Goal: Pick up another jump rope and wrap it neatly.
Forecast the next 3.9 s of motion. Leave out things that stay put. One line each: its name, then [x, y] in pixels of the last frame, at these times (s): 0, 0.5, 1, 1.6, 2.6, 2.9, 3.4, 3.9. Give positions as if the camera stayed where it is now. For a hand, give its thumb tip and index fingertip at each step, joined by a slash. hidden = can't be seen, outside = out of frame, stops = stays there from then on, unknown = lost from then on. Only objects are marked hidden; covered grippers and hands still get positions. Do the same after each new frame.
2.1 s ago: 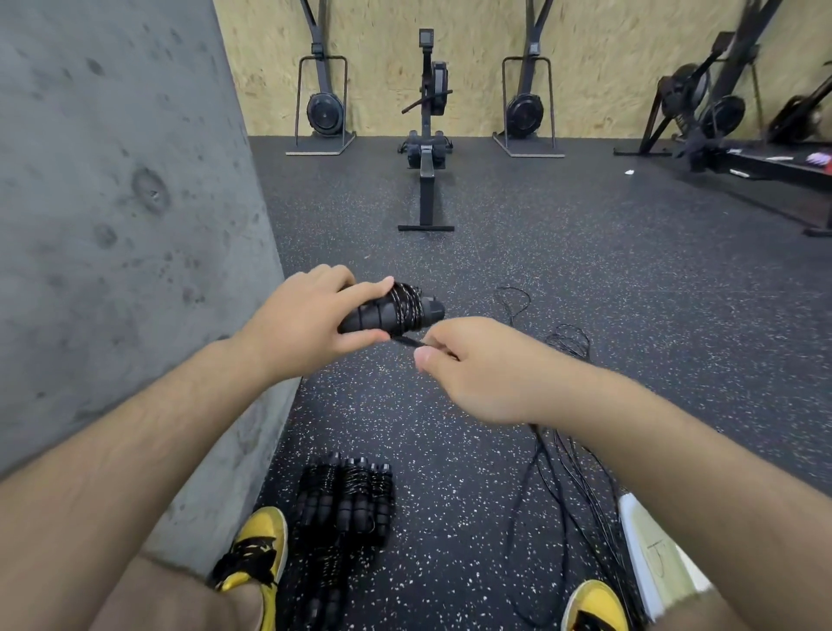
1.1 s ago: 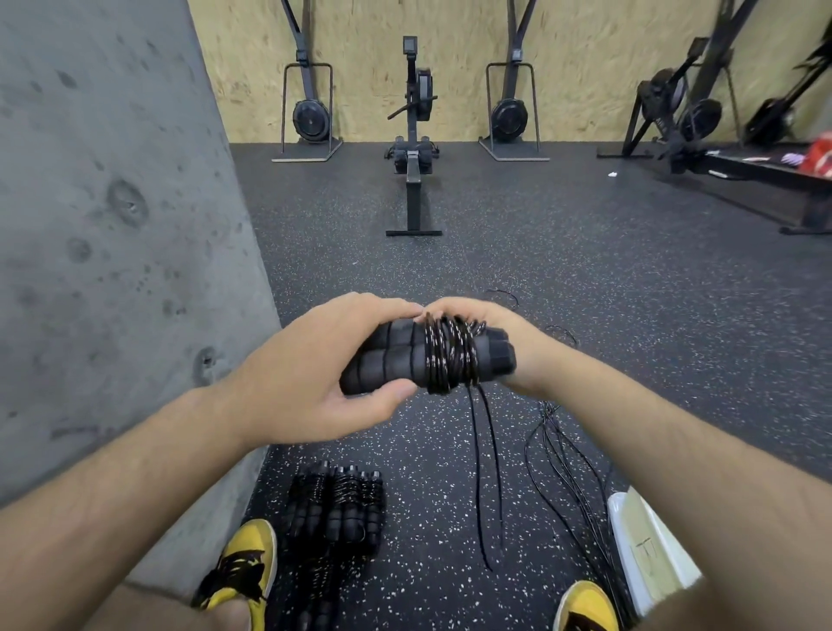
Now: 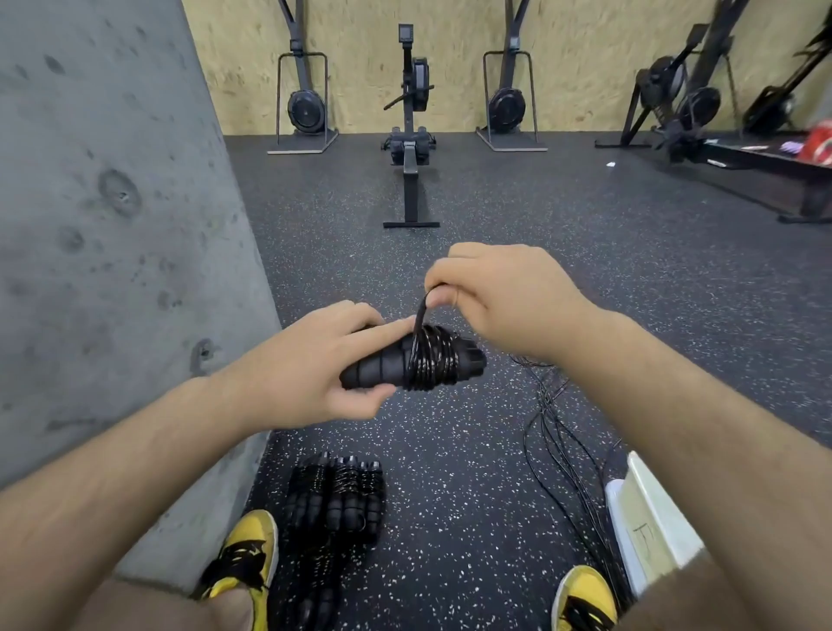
black jump rope with foam handles: [416, 360] [418, 310] [372, 318] [410, 375] [361, 251] [366, 253] [368, 256] [373, 259]
left hand: [388, 384]/[412, 317] [400, 347]/[404, 271] [355, 346]/[356, 287] [381, 401]/[399, 359] [353, 252]/[375, 263] [357, 255]/[376, 262] [356, 250]/[372, 258] [346, 242]/[352, 198]
right hand: [428, 285]/[429, 291] [428, 381]/[422, 393] [385, 379]/[382, 374] [381, 324]/[392, 315] [404, 267]/[394, 309] [397, 288]/[395, 313] [411, 283]/[398, 292] [403, 266]/[406, 260]

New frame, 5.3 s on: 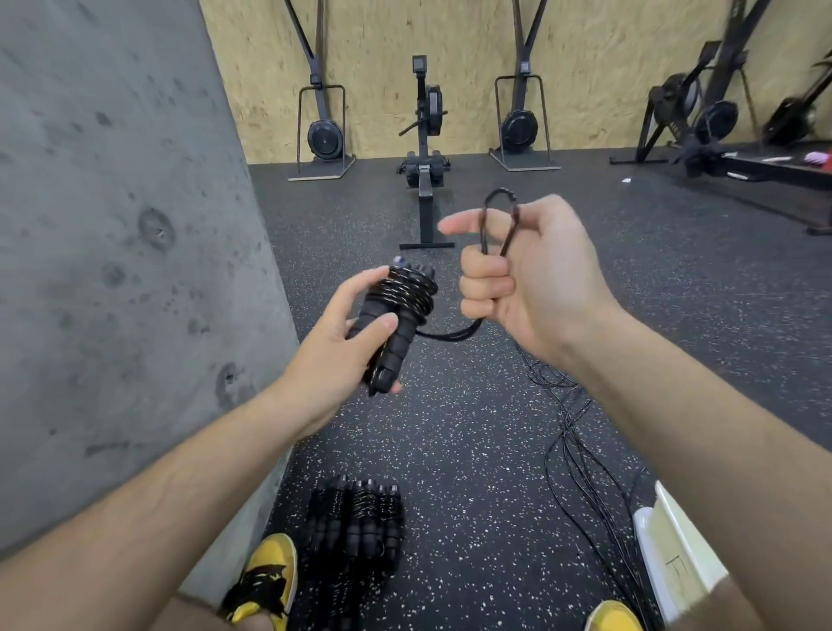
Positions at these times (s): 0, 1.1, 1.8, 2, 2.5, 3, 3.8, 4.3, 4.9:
black jump rope with foam handles: [397, 321] [389, 280] [380, 290] [387, 317] [384, 360] [405, 374] [423, 378] [397, 342] [383, 335]
left hand: [393, 320]/[390, 270] [371, 266]/[374, 230] [395, 307]/[380, 241] [400, 338]/[397, 268] [411, 371]/[403, 281] [412, 380]/[413, 345] [402, 397]/[428, 345] [394, 357]/[393, 306] [376, 358]/[375, 320]
right hand: [504, 219]/[448, 229] [411, 303]/[409, 305] [408, 291]/[387, 279] [396, 312]/[368, 294] [406, 329]/[414, 325] [420, 311]/[427, 309] [452, 287]/[459, 289] [454, 307]/[449, 300] [371, 346]/[390, 335]

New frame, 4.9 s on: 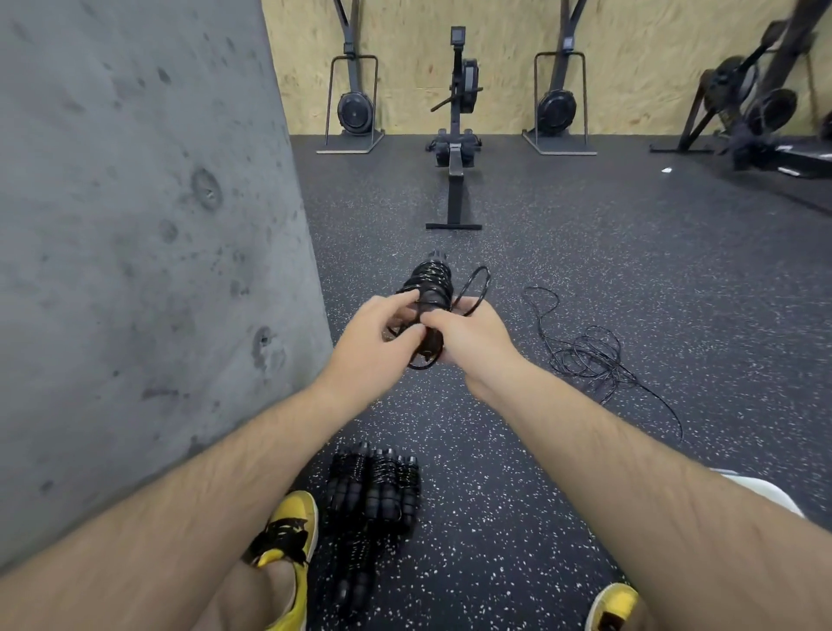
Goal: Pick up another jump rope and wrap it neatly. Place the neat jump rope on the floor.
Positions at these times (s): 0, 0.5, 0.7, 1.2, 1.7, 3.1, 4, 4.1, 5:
black jump rope with foam handles: [426, 306] [387, 334] [395, 374] [398, 535] [394, 561] [389, 575] stops
black jump rope with foam handles: hidden hidden hidden outside outside [632, 564] [656, 551] [660, 531] [553, 467]
left hand: [418, 328]/[418, 291] [382, 351]/[374, 311] [380, 398]/[382, 367] [389, 551]/[388, 527] [390, 573]/[391, 553] [626, 567]/[621, 556] [651, 553]/[653, 557] [657, 527]/[663, 542] [537, 376]/[552, 396]
right hand: [415, 315]/[430, 307] [407, 346]/[415, 335] [409, 393]/[429, 368] [396, 544]/[408, 519] [403, 570]/[408, 552] [635, 583]/[655, 583] [666, 528]/[669, 546] [662, 498]/[660, 521] [535, 365]/[529, 375]

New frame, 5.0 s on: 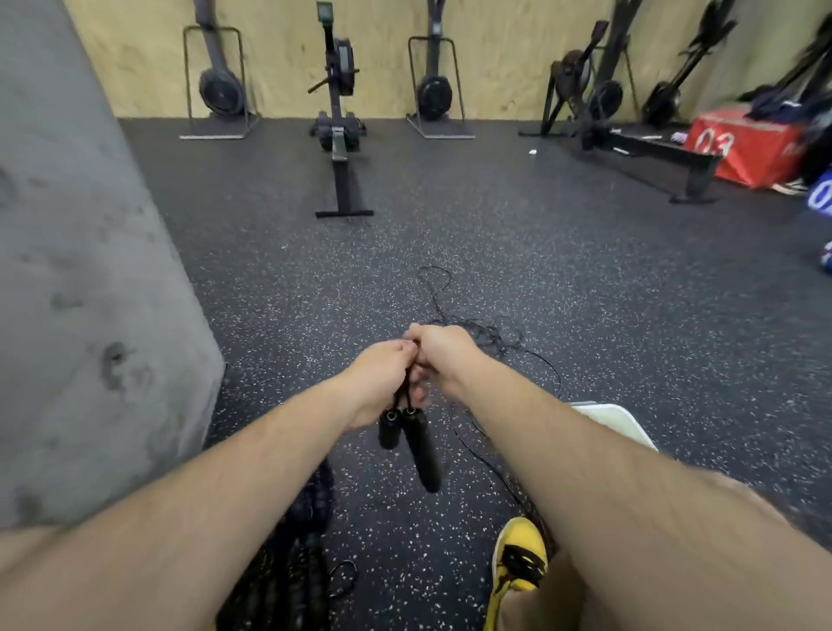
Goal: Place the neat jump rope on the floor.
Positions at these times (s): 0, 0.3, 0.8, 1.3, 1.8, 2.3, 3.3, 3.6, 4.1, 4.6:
black jump rope with foam handles: [410, 427] [341, 404] [272, 405] [270, 373] [299, 350] [305, 344] [284, 307] [286, 295] [283, 282] [270, 259]
left hand: [410, 347]/[423, 363] [363, 296]/[377, 309] [317, 300]/[329, 308] [291, 278]/[305, 286] [307, 273]/[330, 288] [330, 289]/[340, 293] [300, 345]/[308, 257] [295, 327]/[289, 284] [288, 317]/[288, 269] [307, 294]/[301, 226]
right hand: [408, 337]/[403, 347] [353, 280]/[351, 292] [312, 241]/[293, 218] [304, 298]/[287, 293] [310, 263]/[323, 285] [326, 246]/[335, 268] [299, 343]/[304, 287] [311, 328]/[317, 279] [328, 309]/[336, 276] [317, 287]/[350, 213]

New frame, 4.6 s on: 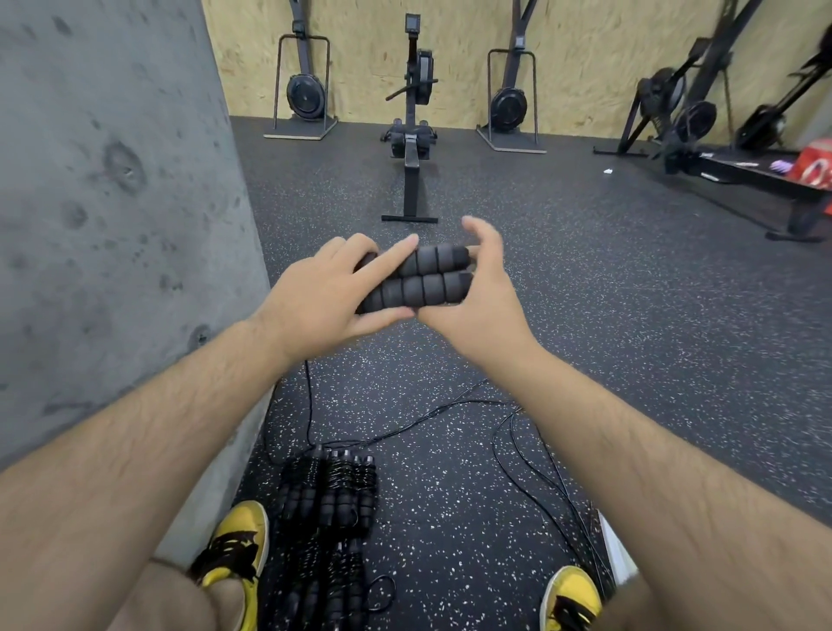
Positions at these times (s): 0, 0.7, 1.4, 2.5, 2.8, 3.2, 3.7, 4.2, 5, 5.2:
black jump rope with foam handles: [413, 278] [352, 263] [368, 294] [385, 297] [386, 303] [387, 341] [398, 280] [361, 304] [382, 283] [366, 286]
left hand: [408, 308]/[409, 237] [344, 295]/[337, 219] [354, 321]/[357, 257] [381, 338]/[370, 254] [378, 331]/[372, 272] [378, 360]/[386, 307] [396, 307]/[385, 254] [355, 330]/[345, 281] [382, 309]/[372, 256] [364, 309]/[351, 261]
right hand: [418, 302]/[460, 228] [294, 329]/[289, 336] [405, 288]/[423, 314] [405, 295]/[436, 293] [418, 294]/[434, 298] [444, 270]/[442, 279] [413, 301]/[405, 320] [424, 300]/[444, 319] [394, 314]/[385, 343] [383, 321]/[379, 350]

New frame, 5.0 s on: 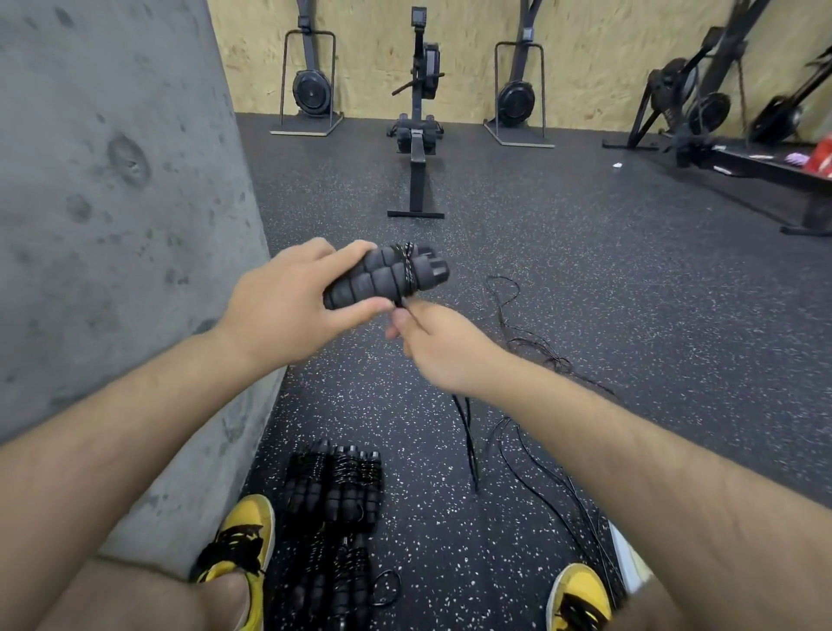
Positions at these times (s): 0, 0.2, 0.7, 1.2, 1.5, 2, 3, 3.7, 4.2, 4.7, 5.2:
black jump rope with foam handles: [386, 276] [370, 279] [379, 326] [437, 327] [403, 286] [371, 295] [420, 297] [384, 307] [449, 338] [421, 271] [386, 298]
left hand: [386, 302]/[376, 249] [368, 303]/[355, 254] [377, 348]/[368, 303] [415, 366]/[426, 285] [386, 319]/[391, 246] [360, 324]/[362, 262] [409, 344]/[412, 271] [369, 345]/[379, 278] [415, 387]/[439, 306] [405, 315]/[395, 252] [365, 336]/[372, 276]
right hand: [398, 308]/[389, 337] [388, 314]/[384, 344] [407, 292]/[421, 299] [455, 313]/[451, 314] [411, 312]/[401, 335] [398, 317]/[413, 346] [414, 334]/[413, 353] [424, 312]/[444, 331] [457, 286]/[457, 293] [422, 314]/[410, 347] [422, 342]/[450, 363]

